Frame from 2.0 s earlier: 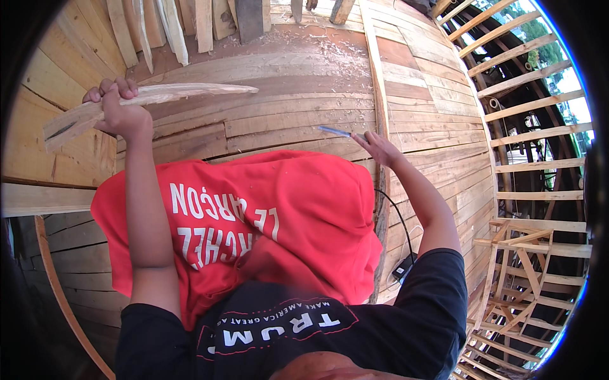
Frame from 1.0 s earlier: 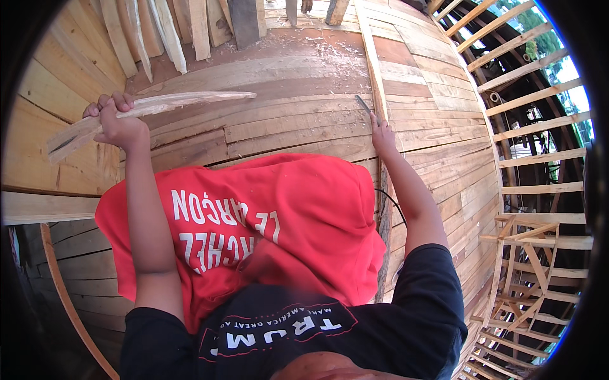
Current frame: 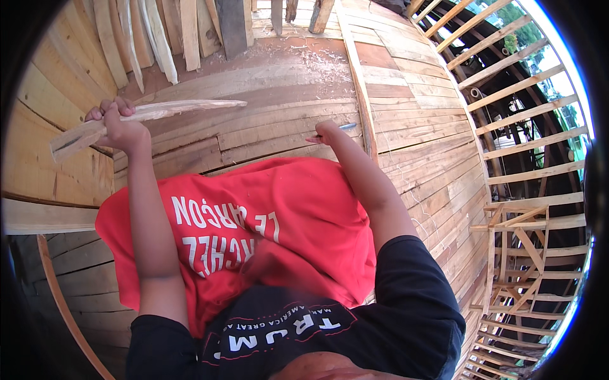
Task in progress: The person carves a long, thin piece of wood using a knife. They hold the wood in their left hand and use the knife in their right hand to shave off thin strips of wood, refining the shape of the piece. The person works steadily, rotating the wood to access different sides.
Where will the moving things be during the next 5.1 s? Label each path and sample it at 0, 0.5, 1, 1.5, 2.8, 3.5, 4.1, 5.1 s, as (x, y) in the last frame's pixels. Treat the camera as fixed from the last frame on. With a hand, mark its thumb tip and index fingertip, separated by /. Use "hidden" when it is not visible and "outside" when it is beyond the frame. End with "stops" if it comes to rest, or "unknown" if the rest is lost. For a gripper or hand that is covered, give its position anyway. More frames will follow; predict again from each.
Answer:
long tapered piece of wood: (149, 111) (149, 110) (148, 112) (151, 111) (149, 110) (136, 117) (135, 114) (148, 96)
carving knife: (341, 128) (330, 134) (328, 125) (326, 118) (286, 87) (235, 118) (218, 113) (233, 106)
left hand: (117, 102)/(101, 114) (116, 102)/(100, 113) (113, 105)/(97, 117) (112, 106)/(95, 117) (120, 101)/(102, 112) (117, 102)/(100, 113) (104, 103)/(91, 114) (117, 82)/(122, 107)
right hand: (310, 128)/(313, 125) (311, 114)/(324, 125) (302, 116)/(324, 127) (300, 111)/(325, 119) (284, 94)/(281, 97) (234, 124)/(236, 136) (221, 115)/(227, 131) (240, 115)/(244, 130)

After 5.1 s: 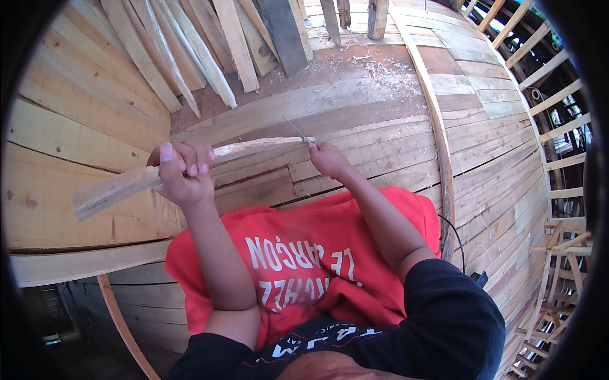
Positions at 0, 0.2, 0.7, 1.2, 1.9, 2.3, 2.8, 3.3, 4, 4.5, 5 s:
carving knife: (300, 133) (299, 138) (300, 138) (274, 125) (273, 127) (291, 129) (294, 138) (309, 138) (283, 133) (313, 140) (280, 146)
left hand: (163, 147)/(176, 171) (157, 140)/(172, 165) (155, 135)/(168, 157) (170, 138)/(179, 159) (163, 139)/(173, 157) (160, 136)/(171, 156) (156, 137)/(166, 158) (159, 135)/(170, 157) (168, 172)/(177, 186) (176, 175)/(177, 185) (168, 170)/(176, 183)
right hand: (309, 144)/(314, 158) (307, 147)/(312, 162) (305, 143)/(311, 158) (289, 139)/(293, 156) (288, 141)/(293, 157) (300, 140)/(304, 152) (297, 141)/(307, 152) (311, 143)/(319, 157) (297, 147)/(304, 163) (316, 145)/(322, 157) (286, 146)/(297, 162)

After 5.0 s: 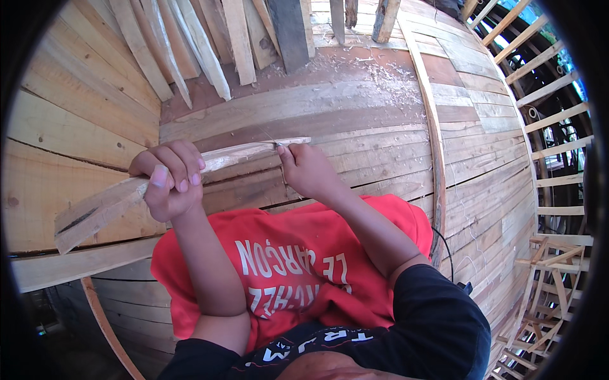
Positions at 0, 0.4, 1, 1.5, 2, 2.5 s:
carving knife: (277, 144) (291, 142) (276, 133) (273, 137) (288, 141) (276, 137)
left hand: (157, 171)/(166, 185) (161, 172)/(169, 186) (159, 171)/(168, 185) (171, 197)/(169, 196) (166, 191)/(165, 184) (156, 181)/(159, 178)
right hand: (284, 145)/(294, 162) (294, 146)/(302, 162) (290, 146)/(301, 162) (289, 149)/(301, 170) (297, 147)/(304, 163) (287, 150)/(294, 163)

